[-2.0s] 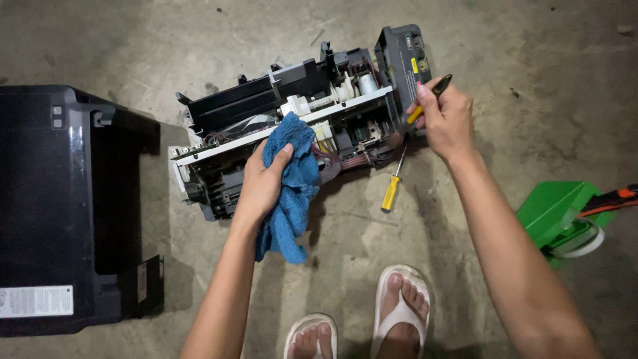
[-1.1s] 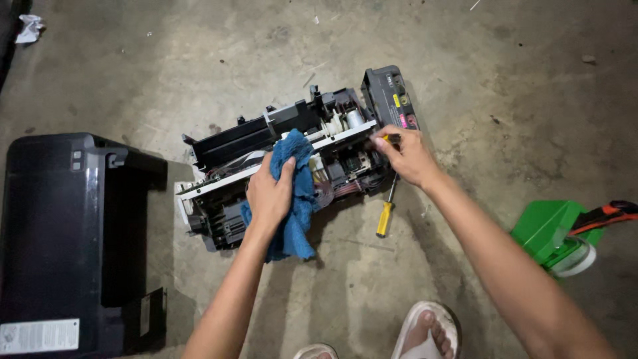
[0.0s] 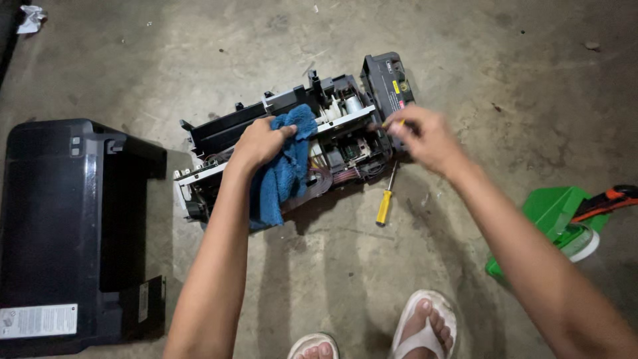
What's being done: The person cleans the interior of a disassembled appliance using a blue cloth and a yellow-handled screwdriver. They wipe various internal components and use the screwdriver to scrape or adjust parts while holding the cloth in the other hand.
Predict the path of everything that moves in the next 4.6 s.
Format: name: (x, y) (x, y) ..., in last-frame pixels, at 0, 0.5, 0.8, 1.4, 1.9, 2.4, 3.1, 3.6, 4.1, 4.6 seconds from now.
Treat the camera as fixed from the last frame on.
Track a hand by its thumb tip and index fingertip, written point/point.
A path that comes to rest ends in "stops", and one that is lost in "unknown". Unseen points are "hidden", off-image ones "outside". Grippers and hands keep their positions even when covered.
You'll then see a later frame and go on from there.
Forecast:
blue cloth: (283, 172) (283, 170) (285, 171) (284, 170) (286, 169) (283, 170) (275, 169) (253, 172) (226, 179) (241, 173)
yellow-handled paintbrush: (397, 124) (389, 159) (388, 166) (402, 151) (393, 154) (385, 160) (397, 136) (356, 128) (355, 134) (359, 140)
left hand: (294, 129)/(281, 127) (293, 130)/(281, 127) (295, 131)/(277, 121) (294, 132)/(285, 127) (296, 131)/(287, 128) (295, 131)/(287, 129) (288, 129)/(287, 128) (265, 130)/(268, 129) (241, 135)/(242, 136) (251, 134)/(253, 131)
right hand: (396, 128)/(394, 123) (383, 166)/(384, 161) (383, 173)/(384, 169) (398, 151)/(397, 153) (387, 157)/(388, 157) (390, 150)/(386, 155) (397, 117)/(395, 130) (357, 123)/(354, 128) (359, 119)/(354, 128) (354, 138)/(355, 137)

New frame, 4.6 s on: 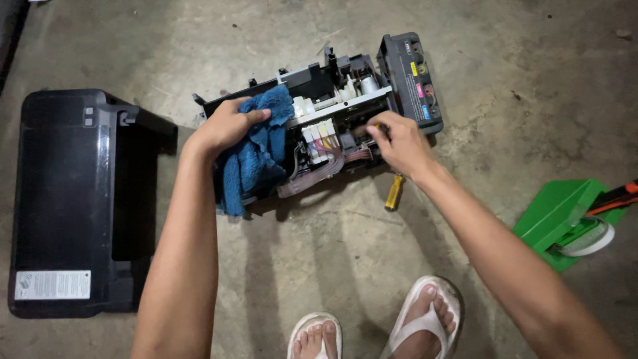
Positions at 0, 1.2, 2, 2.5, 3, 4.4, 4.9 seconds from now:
blue cloth: (253, 154) (230, 169) (239, 211) (247, 212) (266, 211) (278, 214) (304, 209)
yellow-handled paintbrush: (375, 128) (375, 114) (367, 125) (350, 126) (365, 146) (428, 133) (433, 126)
print head carriage with white ink dampers: (321, 140) (321, 140) (328, 139) (323, 139) (314, 137) (374, 114) (380, 112)
left hand: (266, 114)/(268, 112) (241, 124)/(236, 116) (228, 173)/(226, 158) (243, 177)/(241, 160) (262, 177)/(260, 160) (278, 179)/(271, 165) (304, 178)/(300, 163)
right hand: (370, 126)/(371, 124) (367, 107)/(367, 101) (357, 132)/(338, 120) (344, 134)/(336, 118) (302, 149)/(337, 113) (361, 130)/(399, 99) (367, 126)/(404, 96)

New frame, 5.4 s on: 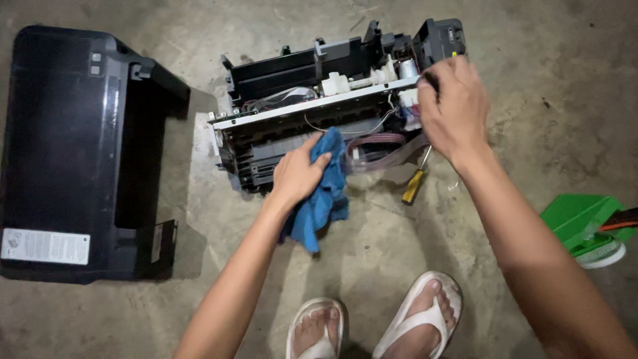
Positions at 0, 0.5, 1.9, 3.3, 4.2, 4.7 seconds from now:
blue cloth: (321, 194) (318, 185) (275, 228) (262, 211) (307, 223) (290, 217)
yellow-handled paintbrush: (433, 83) (392, 133) (336, 139) (455, 205) (440, 177) (426, 159)
yellow-handled screwdriver: (416, 181) (416, 181) hidden (412, 183) (416, 155) (401, 140)
left hand: (327, 157)/(318, 135) (325, 149)/(317, 111) (285, 199)/(277, 164) (334, 193)/(322, 186) (354, 195)/(351, 176) (353, 199)/(351, 179)
right hand: (421, 85)/(428, 80) (390, 142)/(391, 136) (344, 142)/(340, 142) (420, 216)/(401, 197) (419, 159)/(436, 142) (401, 143)/(415, 127)

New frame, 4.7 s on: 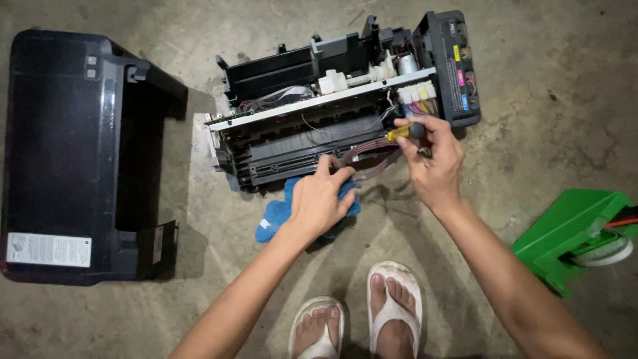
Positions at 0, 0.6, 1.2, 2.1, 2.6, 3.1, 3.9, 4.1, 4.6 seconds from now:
blue cloth: (289, 212) (312, 216) (301, 214) (278, 207) stops
yellow-handled paintbrush: (427, 153) (418, 144) (441, 150) (467, 133) (474, 121) (474, 112) (481, 107) (468, 118) (469, 122)
yellow-handled screwdriver: (401, 133) (390, 130) (419, 130) (403, 124) (402, 128) (400, 121) (403, 121) (402, 113) (400, 123)
left hand: (352, 193)/(351, 173) (334, 179)/(338, 167) (342, 182)/(345, 167) (326, 175)/(329, 152) (327, 170)/(328, 156) (329, 171)/(329, 152) (326, 170)/(328, 153) stops
right hand: (401, 136)/(415, 120) (391, 130)/(399, 117) (420, 130)/(438, 119) (412, 131)/(404, 109) (403, 141)/(400, 112) (409, 132)/(409, 108) (394, 124)/(409, 97) (398, 120)/(404, 100) (409, 131)/(399, 113)

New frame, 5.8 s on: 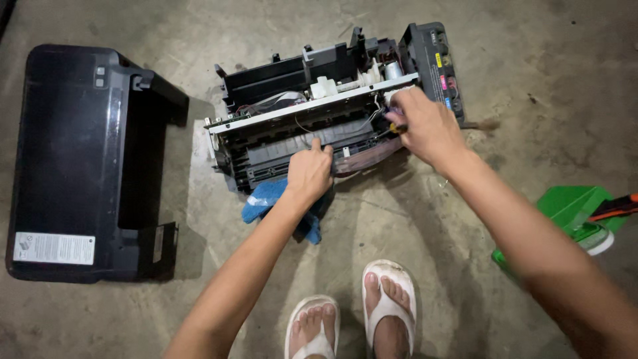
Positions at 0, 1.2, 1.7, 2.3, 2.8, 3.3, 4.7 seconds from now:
yellow-handled paintbrush: (461, 126) (462, 120) (464, 128) (474, 123) (466, 139) (465, 137) (462, 118)
yellow-handled screwdriver: (396, 125) (385, 126) (389, 133) (388, 123) (392, 119) (395, 116) (382, 103)
right hand: (389, 114)/(396, 100) (386, 113)/(389, 94) (400, 136)/(395, 113) (395, 120)/(409, 102) (390, 124)/(395, 107) (395, 122)/(400, 109) (382, 122)/(391, 101)

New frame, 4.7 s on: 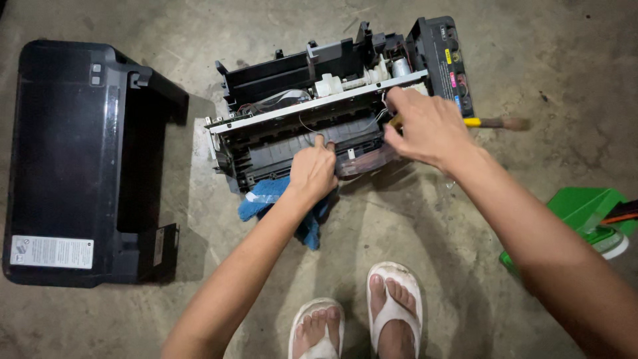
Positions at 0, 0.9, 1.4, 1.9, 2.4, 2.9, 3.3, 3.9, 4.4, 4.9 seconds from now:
blue cloth: (277, 205) (327, 256) (327, 261) (317, 254) (320, 262) (314, 257) (301, 262) (273, 230) (262, 231) (258, 228)
yellow-handled paintbrush: (473, 123) (522, 156) (493, 204) (476, 231) (463, 236) (475, 219) (472, 173) (384, 151) (342, 155) (325, 161)
yellow-handled screwdriver: (396, 121) (495, 132) (477, 195) (434, 195) (430, 197) (430, 206) stops
long black printer guide bar: (313, 161) (338, 192) (347, 197) (344, 197) (355, 207) (335, 214) (306, 235) stops
left hand: (327, 173)/(326, 149) (354, 211)/(335, 180) (349, 214)/(336, 180) (347, 205)/(334, 172) (357, 216)/(347, 180) (351, 217)/(349, 181) (336, 221)/(315, 194) (280, 178)/(264, 183) (256, 184)/(245, 184) (250, 181)/(241, 179)
right hand: (388, 126)/(397, 104) (492, 127)/(502, 114) (477, 190)/(477, 179) (445, 196)/(438, 186) (443, 200)/(437, 191) (480, 179)/(484, 163) (522, 128)/(500, 125) (384, 155)/(386, 153) (339, 171)/(340, 169) (330, 177)/(330, 174)

